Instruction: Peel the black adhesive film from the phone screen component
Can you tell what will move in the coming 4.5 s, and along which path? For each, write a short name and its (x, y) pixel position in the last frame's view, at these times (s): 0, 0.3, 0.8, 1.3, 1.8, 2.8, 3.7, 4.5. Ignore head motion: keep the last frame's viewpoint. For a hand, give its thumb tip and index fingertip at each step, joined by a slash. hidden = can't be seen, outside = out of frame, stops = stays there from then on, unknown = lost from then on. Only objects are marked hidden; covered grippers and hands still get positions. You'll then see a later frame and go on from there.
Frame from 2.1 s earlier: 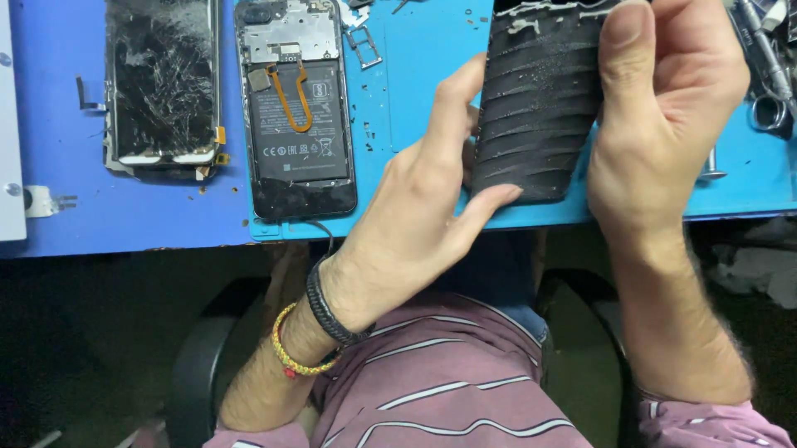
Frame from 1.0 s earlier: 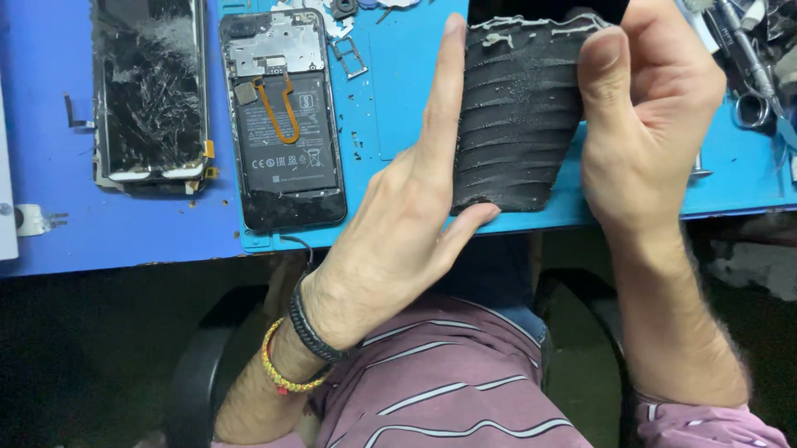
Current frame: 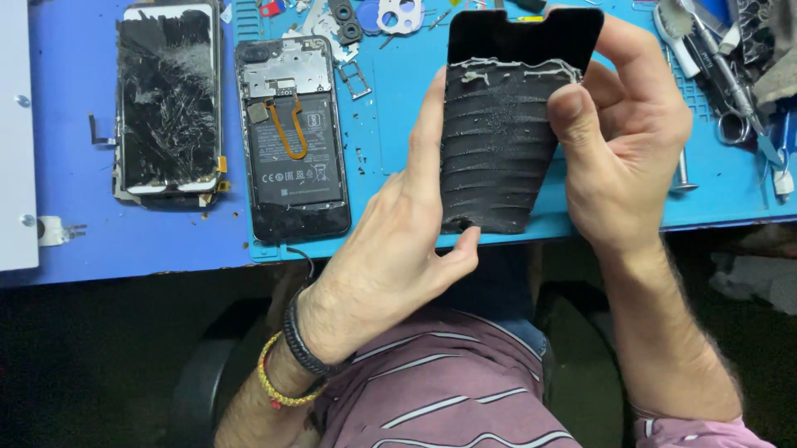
black notched phone screen with adhesive film: (508, 122) (501, 119) (498, 118) (491, 118) (501, 131) stops
left hand: (475, 229)/(443, 77) (478, 232)/(442, 87) (504, 142)/(442, 38) (486, 136)/(457, 78) (517, 159)/(467, 82) (509, 158)/(475, 70) (504, 142)/(481, 79) (507, 148)/(487, 68)
right hand: (566, 98)/(569, 22) (528, 103)/(549, 64) (515, 113)/(542, 67) (563, 29)/(533, 70) (566, 97)/(517, 40) (551, 96)/(511, 46) (552, 75)/(505, 53) (565, 93)/(516, 40)

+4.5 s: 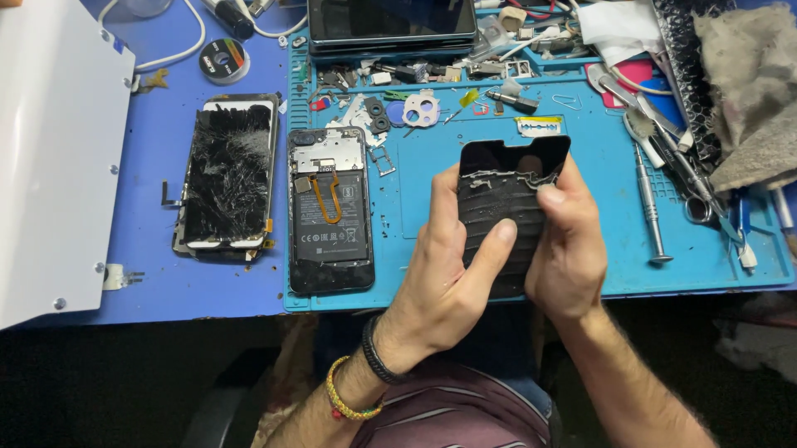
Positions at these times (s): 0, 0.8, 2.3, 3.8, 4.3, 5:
left hand: (507, 227)/(491, 168) (520, 246)/(486, 169) (492, 222)/(473, 168) stops
right hand: (549, 189)/(512, 148) (529, 176)/(502, 149) (563, 180)/(539, 158) (539, 168)/(551, 220) (544, 171)/(531, 210) (577, 190)/(517, 170)

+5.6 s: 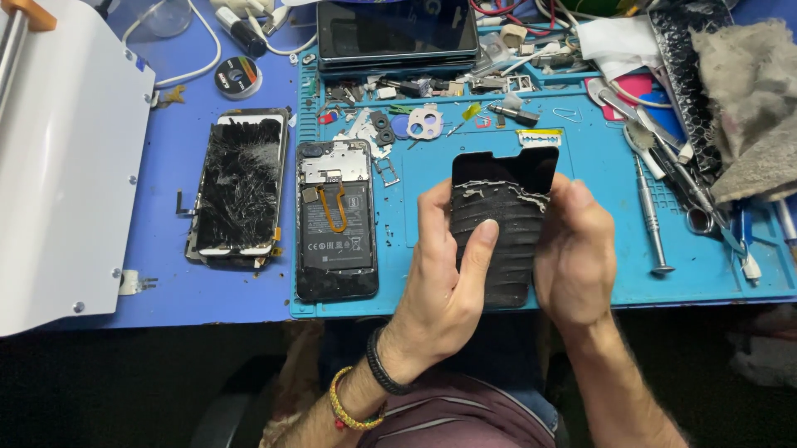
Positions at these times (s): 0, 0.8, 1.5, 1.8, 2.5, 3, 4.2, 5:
left hand: (487, 227)/(472, 184) (474, 229)/(468, 170) (521, 186)/(489, 181) (554, 203)/(512, 170) (538, 187)/(512, 180) (541, 203)/(513, 172) (550, 210)/(507, 169) (529, 180)/(488, 184)
right hand: (578, 186)/(509, 174) (521, 201)/(499, 178) (525, 208)/(502, 164) (537, 214)/(511, 164) (528, 206)/(507, 149) (491, 228)/(497, 174) (498, 223)/(506, 176) (495, 221)/(503, 161)

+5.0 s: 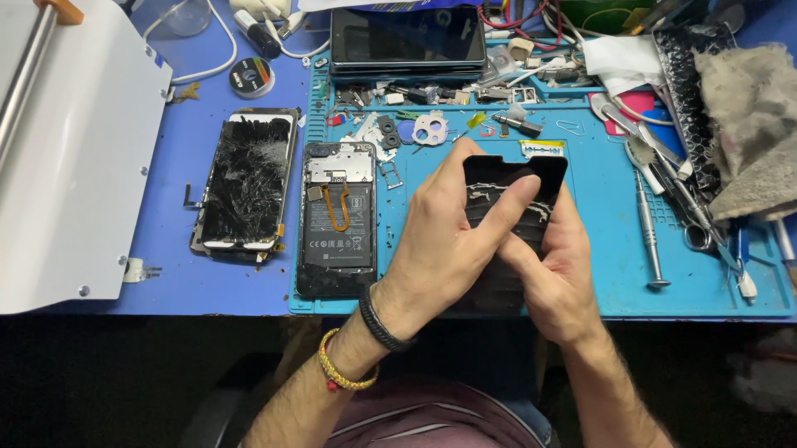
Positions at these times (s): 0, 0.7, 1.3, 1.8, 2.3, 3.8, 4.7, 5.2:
left hand: (530, 186)/(490, 189) (520, 198)/(505, 183) (515, 194)/(504, 164) (521, 191)/(500, 157) (527, 195)/(506, 155) (522, 202)/(498, 170) (505, 202)/(494, 174) (523, 203)/(501, 177)
right hand: (495, 226)/(506, 168) (504, 228)/(510, 170) (502, 229)/(513, 176) (502, 227)/(516, 171) (503, 226)/(522, 162) (497, 230)/(519, 163) (502, 233)/(516, 176) (500, 229)/(518, 171)

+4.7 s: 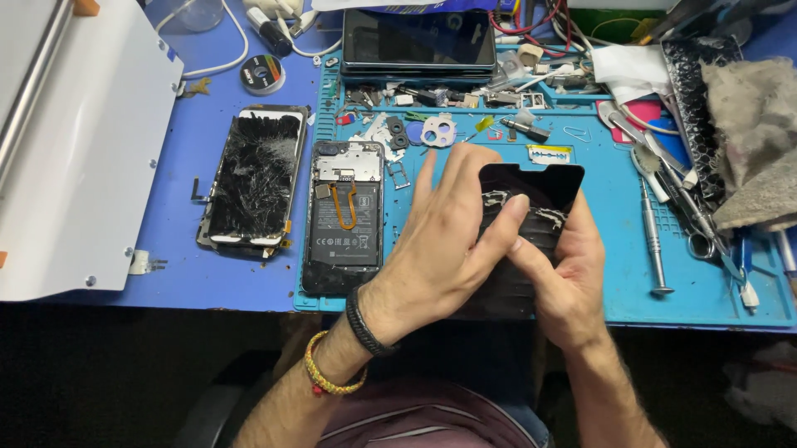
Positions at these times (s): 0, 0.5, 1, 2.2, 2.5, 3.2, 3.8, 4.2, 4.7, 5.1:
left hand: (518, 203)/(507, 176) (537, 205)/(515, 178) (535, 221)/(511, 168) (514, 195)/(494, 198) (501, 191)/(487, 201) (498, 202)/(506, 175) (495, 207)/(491, 202) (498, 206)/(485, 190) (509, 203)/(487, 197) (513, 219)/(496, 191)

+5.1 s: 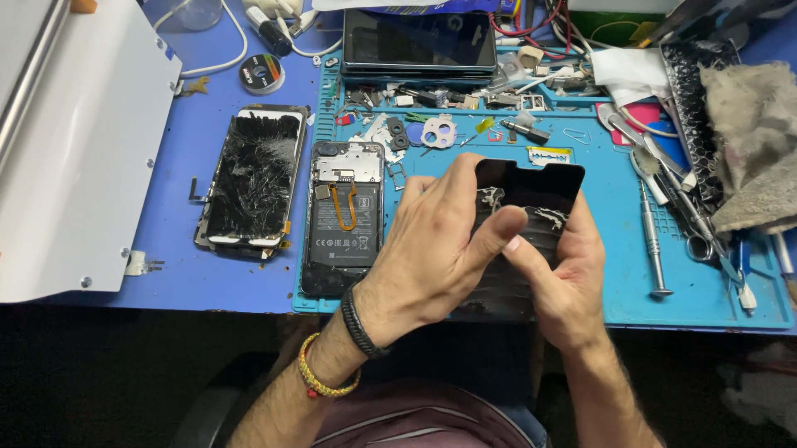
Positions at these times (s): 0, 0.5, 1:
left hand: (517, 221)/(498, 193) (496, 193)/(482, 195) (506, 192)/(483, 185)

